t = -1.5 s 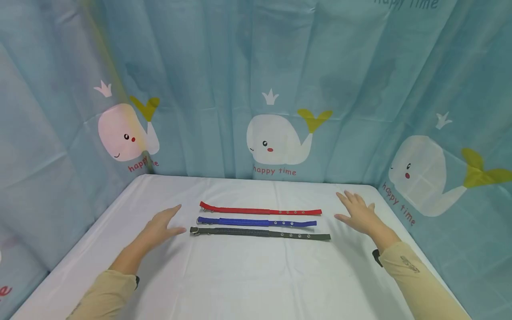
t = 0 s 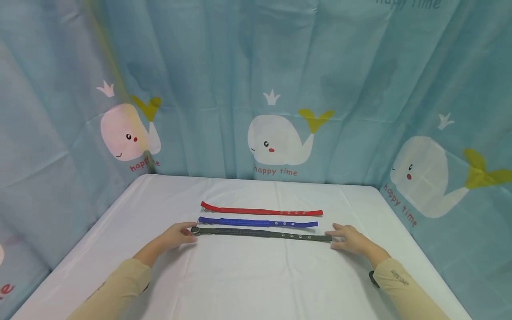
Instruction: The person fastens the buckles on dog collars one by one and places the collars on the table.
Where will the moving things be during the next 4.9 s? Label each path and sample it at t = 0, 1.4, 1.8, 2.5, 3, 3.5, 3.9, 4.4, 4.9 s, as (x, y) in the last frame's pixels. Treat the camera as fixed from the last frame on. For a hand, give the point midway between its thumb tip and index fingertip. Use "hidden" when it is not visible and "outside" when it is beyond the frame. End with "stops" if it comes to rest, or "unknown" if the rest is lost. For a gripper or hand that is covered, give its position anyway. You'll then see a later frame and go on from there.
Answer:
left hand: (190, 234) (189, 233) (190, 229) (198, 218) (204, 214) (205, 217) (207, 215) (216, 204) (220, 191)
right hand: (324, 243) (323, 241) (324, 236) (316, 221) (301, 215) (293, 214) (287, 213) (290, 201) (289, 190)

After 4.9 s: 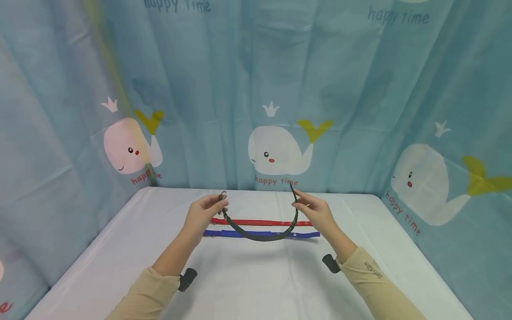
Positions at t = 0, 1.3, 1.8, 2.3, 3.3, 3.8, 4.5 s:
left hand: (221, 201) (239, 201) (245, 205) (251, 212) (247, 205) stops
right hand: (290, 199) (268, 206) (265, 210) (265, 211) (268, 213) (267, 217) (270, 219)

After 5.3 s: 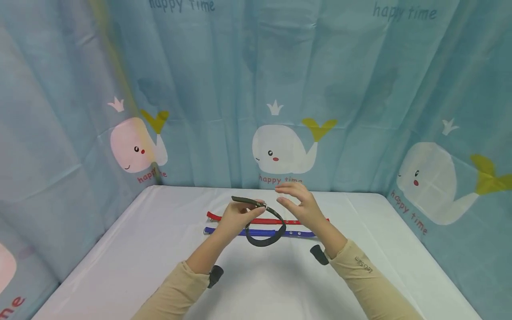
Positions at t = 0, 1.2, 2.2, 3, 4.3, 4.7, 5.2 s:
dark green dog collar: (262, 243) (257, 260) (250, 251) (253, 257) (249, 236) stops
left hand: (259, 208) (269, 227) (259, 219) (264, 221) (257, 222) stops
right hand: (272, 198) (260, 196) (268, 190) (262, 195) (267, 221) (264, 221) (262, 221)

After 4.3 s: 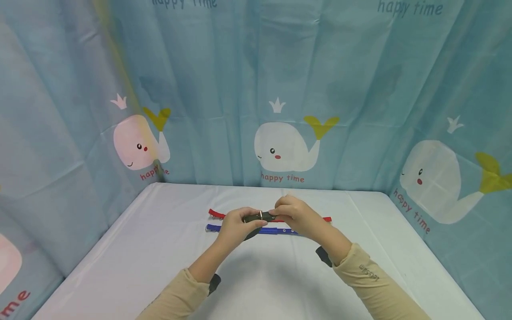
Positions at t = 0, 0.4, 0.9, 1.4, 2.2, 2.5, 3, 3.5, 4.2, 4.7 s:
dark green dog collar: (250, 234) (248, 239) (249, 236) (246, 244) (249, 246) (249, 248) (249, 253) (246, 251) stops
left hand: (258, 220) (257, 220) (257, 218) (255, 218) (260, 225) (260, 227) (262, 224) (258, 223) (251, 228) (252, 227)
right hand: (268, 219) (265, 219) (264, 219) (265, 215) (255, 212) (252, 217) (261, 200) (265, 197) (264, 203) (261, 208)

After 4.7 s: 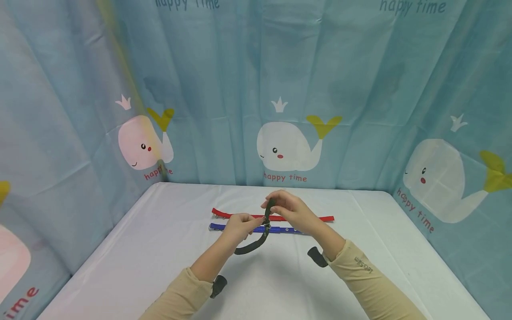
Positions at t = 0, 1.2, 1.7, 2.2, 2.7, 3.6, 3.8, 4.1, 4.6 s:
left hand: (255, 226) (258, 230) (255, 225) (255, 217) (253, 215) (250, 215) (250, 215) (243, 212) (229, 211)
right hand: (263, 207) (262, 210) (262, 209) (264, 206) (265, 216) (264, 214) (262, 216) (265, 214) (256, 235)

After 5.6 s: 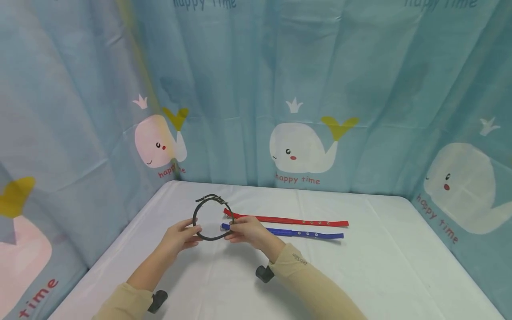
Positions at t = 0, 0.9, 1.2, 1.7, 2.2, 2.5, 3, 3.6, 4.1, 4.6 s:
dark green dog collar: (210, 238) (190, 228) (190, 223) (193, 216) stops
left hand: (192, 225) (173, 223) (176, 220) (180, 216) (178, 216) (171, 217) (175, 218) (197, 221) (204, 222) (211, 226)
right hand: (223, 227) (203, 220) (202, 217) (197, 215) (199, 218) (209, 213) (238, 208) (269, 212) (290, 215) (313, 216)

